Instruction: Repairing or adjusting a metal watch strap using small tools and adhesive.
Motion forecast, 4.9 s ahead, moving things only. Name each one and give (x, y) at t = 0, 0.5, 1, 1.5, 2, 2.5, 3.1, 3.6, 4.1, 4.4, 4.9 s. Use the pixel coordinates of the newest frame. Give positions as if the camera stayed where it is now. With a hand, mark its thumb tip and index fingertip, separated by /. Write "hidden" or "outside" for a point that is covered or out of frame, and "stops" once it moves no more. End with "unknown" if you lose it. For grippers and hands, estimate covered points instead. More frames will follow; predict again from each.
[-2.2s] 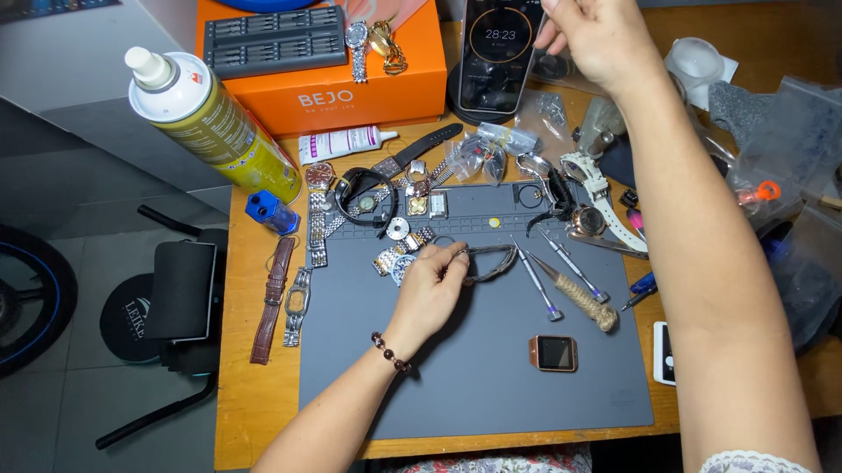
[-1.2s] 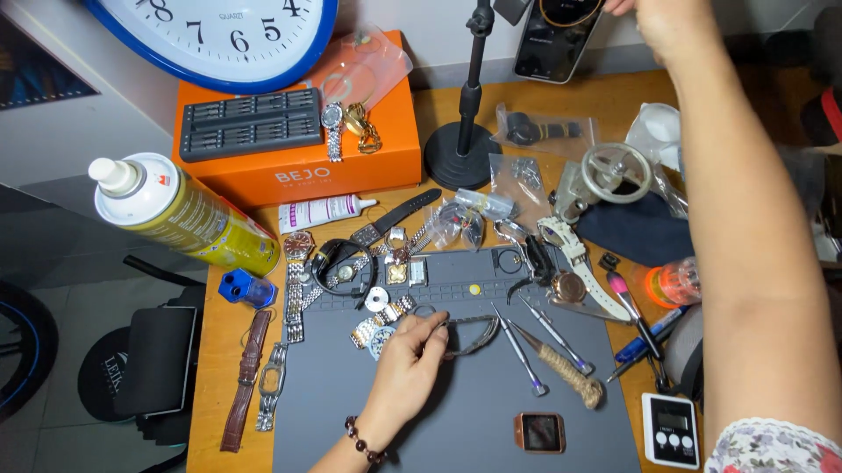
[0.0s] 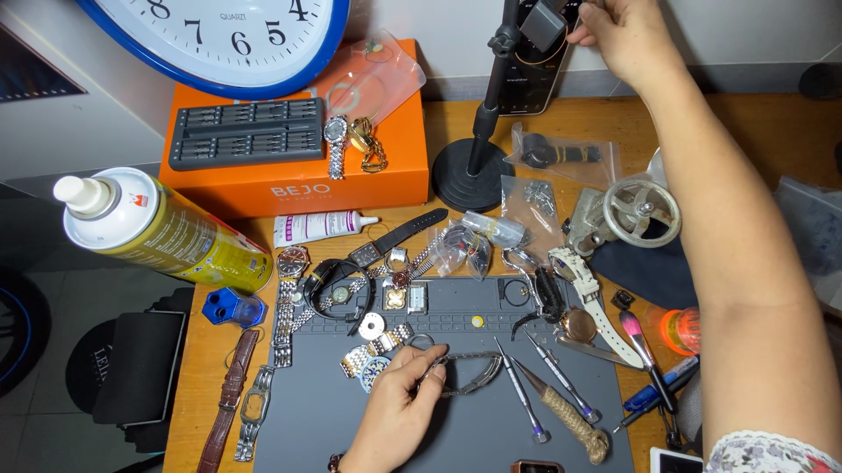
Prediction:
silver precision screwdriver with pale cap: hidden hidden (548, 100) (551, 138) (550, 135) (573, 118) (561, 127) (555, 133) (564, 125) (559, 98) (562, 103)
right hand: (587, 8)/(577, 17) (603, 44)/(593, 36) (554, 94)/(580, 93) (566, 114)/(534, 104) (562, 119)/(516, 113) (591, 94)/(544, 67) (578, 109)/(522, 92) (569, 115)/(521, 93) (585, 101)/(531, 80) (582, 76)/(535, 51) (588, 79)/(537, 52)

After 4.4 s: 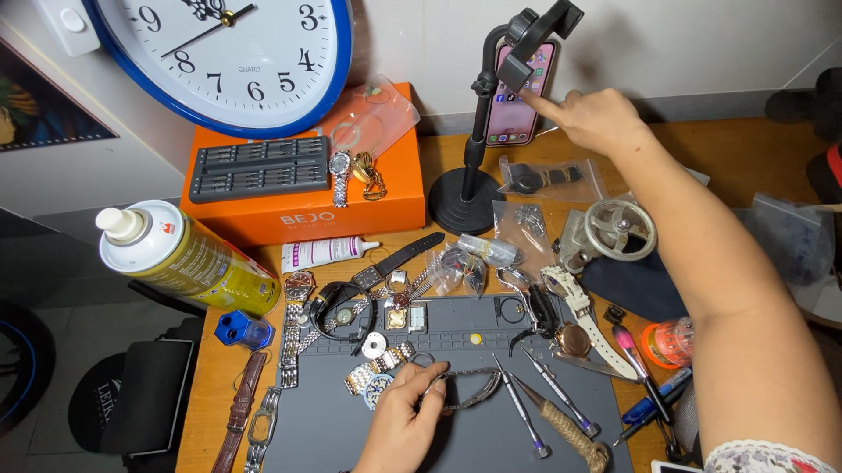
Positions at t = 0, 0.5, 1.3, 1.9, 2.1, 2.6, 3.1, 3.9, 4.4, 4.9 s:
silver metal-link wristwatch: (468, 389) (469, 390) (467, 388) (460, 335) (456, 314) (458, 331) (451, 365) (457, 368) (452, 355) (454, 352)
silver precision screwdriver with pale cap: (549, 130) (551, 134) (555, 109) (539, 194) (532, 232) (510, 348) (511, 369) (523, 363) (459, 378) (464, 375)
left hand: (439, 387)/(446, 372) (439, 389)/(446, 373) (438, 386)/(445, 373) (434, 341)/(452, 342) (433, 330)/(458, 324) (442, 361)/(447, 322) (425, 346)/(442, 319) (429, 341)/(452, 331) stops
right hand: (568, 111)/(524, 90) (574, 113)/(526, 91) (571, 93)/(535, 74) unknown

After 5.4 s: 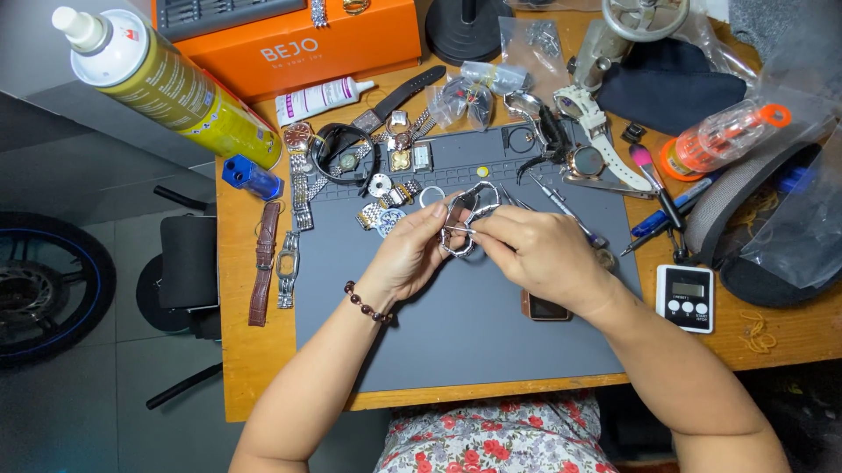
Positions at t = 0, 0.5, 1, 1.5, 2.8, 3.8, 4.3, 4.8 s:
silver metal-link wristwatch: (467, 218) (469, 217) (472, 217) (481, 208) (481, 216) (480, 219) (480, 219) (464, 210)
silver precision screwdriver with pale cap: (476, 233) (473, 229) (480, 223) (519, 246) (521, 179) (509, 207) (508, 206) (679, 168)
left hand: (440, 205)/(462, 195) (439, 203)/(457, 191) (439, 205)/(457, 191) (449, 200)/(464, 182) (449, 194)/(464, 177) (449, 195)/(462, 182) (449, 196)/(462, 182) (434, 195)/(453, 180)
right hand: (482, 235)/(476, 233) (484, 240)/(485, 245) (478, 237)/(487, 241) (493, 231)/(497, 241) (503, 223)/(501, 228) (496, 225)/(497, 233) (495, 227)/(499, 231) (633, 186)/(640, 178)

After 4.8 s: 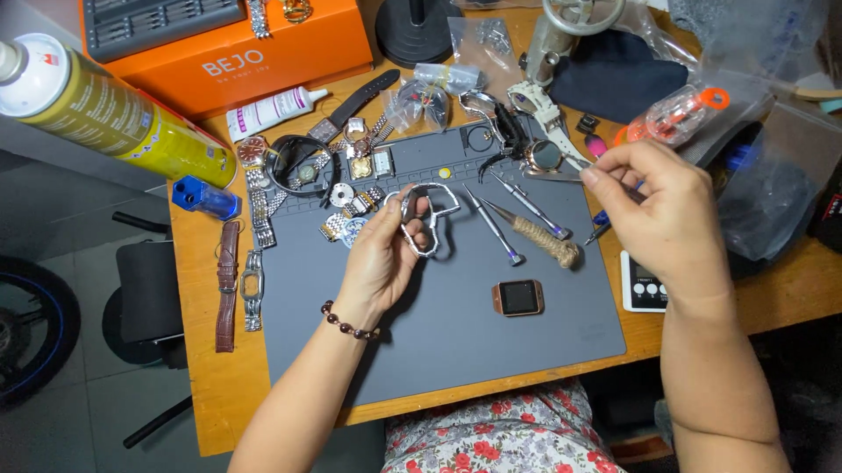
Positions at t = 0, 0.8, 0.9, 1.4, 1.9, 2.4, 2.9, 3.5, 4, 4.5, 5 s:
silver metal-link wristwatch: (426, 217) (411, 212) (412, 215) (409, 225) (411, 223) (417, 221) (417, 222) (416, 222) (414, 221) (425, 231) (415, 224)
silver precision screwdriver with pale cap: (599, 176) (512, 193) (572, 222) stops
silver precision screwdriver with purple cap: (492, 226) (492, 226) (478, 218) (483, 220) (440, 235) (450, 225) (452, 215) (453, 216) (451, 217) (463, 233) (471, 210)
left hand: (394, 204)/(413, 187) (377, 201)/(397, 190) (378, 200)/(397, 193) (391, 207)/(428, 210) (398, 212)/(437, 207) (401, 210)/(439, 207) (402, 208)/(439, 208) (402, 208)/(436, 207) (401, 210)/(434, 207) (410, 214)/(438, 213) (400, 210)/(428, 204)
right hand: (585, 181)/(590, 173) (492, 222)/(502, 216) (485, 223)/(498, 218) (494, 220)/(485, 207) (468, 229)/(459, 231) (474, 225)/(463, 228) (475, 222)/(464, 225) (471, 222)/(463, 227) (470, 222)/(458, 226) (464, 231)/(451, 231) (487, 213)/(467, 206)

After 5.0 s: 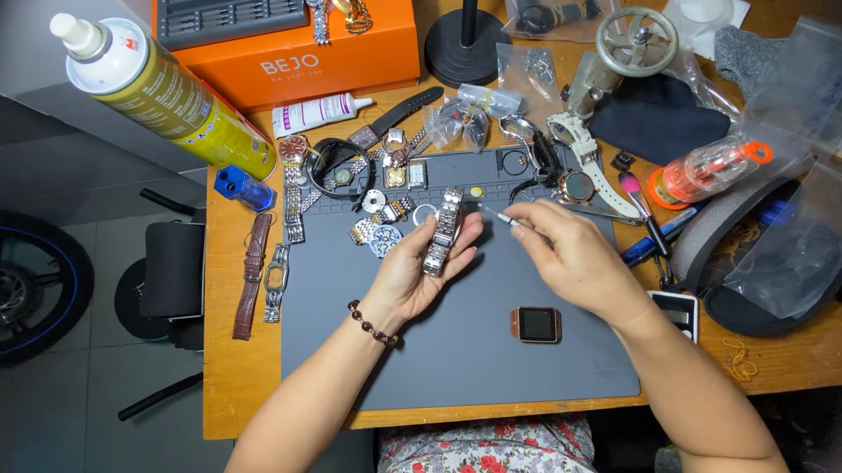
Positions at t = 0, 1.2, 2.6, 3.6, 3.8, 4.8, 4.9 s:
silver metal-link wristwatch: (443, 231) (460, 246) (453, 246) (398, 236) (395, 236) (382, 228) (386, 230)
silver precision screwdriver with purple cap: (516, 225) (502, 230) (500, 224) (476, 262) (477, 238) (507, 234) (492, 229)
small steel watch case back: hidden (450, 233) hidden (456, 240) (463, 234) (501, 267) (501, 267)
left hand: (431, 217)/(458, 214) (425, 218)/(456, 204) (434, 224)/(457, 210) (374, 204)/(408, 192) (373, 202)/(408, 192) (363, 198)/(396, 187) (365, 199)/(398, 187)
right hand: (521, 229)/(501, 221) (492, 231)/(487, 243) (472, 225)/(479, 228) (474, 247)/(465, 237) (479, 235)/(468, 227) (503, 240)/(494, 237) (488, 242)/(484, 236)

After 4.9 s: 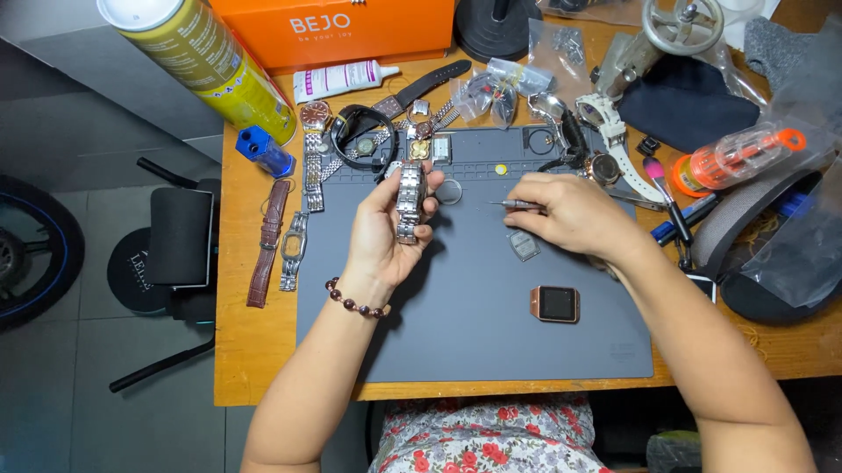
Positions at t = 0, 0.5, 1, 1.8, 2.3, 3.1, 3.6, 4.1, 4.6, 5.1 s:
silver metal-link wristwatch: (410, 202) (411, 204) (414, 204) (412, 202) (410, 197) (464, 214) (482, 235) (495, 228) (496, 217) (516, 196)
silver precision screwdriver with purple cap: (524, 205) (497, 188) (491, 197) (490, 191) (503, 188) (576, 195) (624, 199) stops
left hand: (393, 168)/(425, 161) (394, 169)/(427, 162) (396, 171)/(428, 163) (394, 168)/(427, 161) (397, 170)/(428, 161) (470, 216)/(471, 171) (480, 228)/(491, 202) (473, 207)/(495, 193) (463, 198)/(482, 184) (519, 244)/(490, 199)
right hand: (513, 220)/(509, 215) (481, 209)/(486, 205) (486, 209)/(484, 201) (491, 195)/(499, 189) (500, 192)/(495, 190) (585, 182)/(589, 179) (508, 208)/(504, 219) (529, 188)/(511, 204) (539, 204)/(521, 185) (566, 211)/(538, 167)

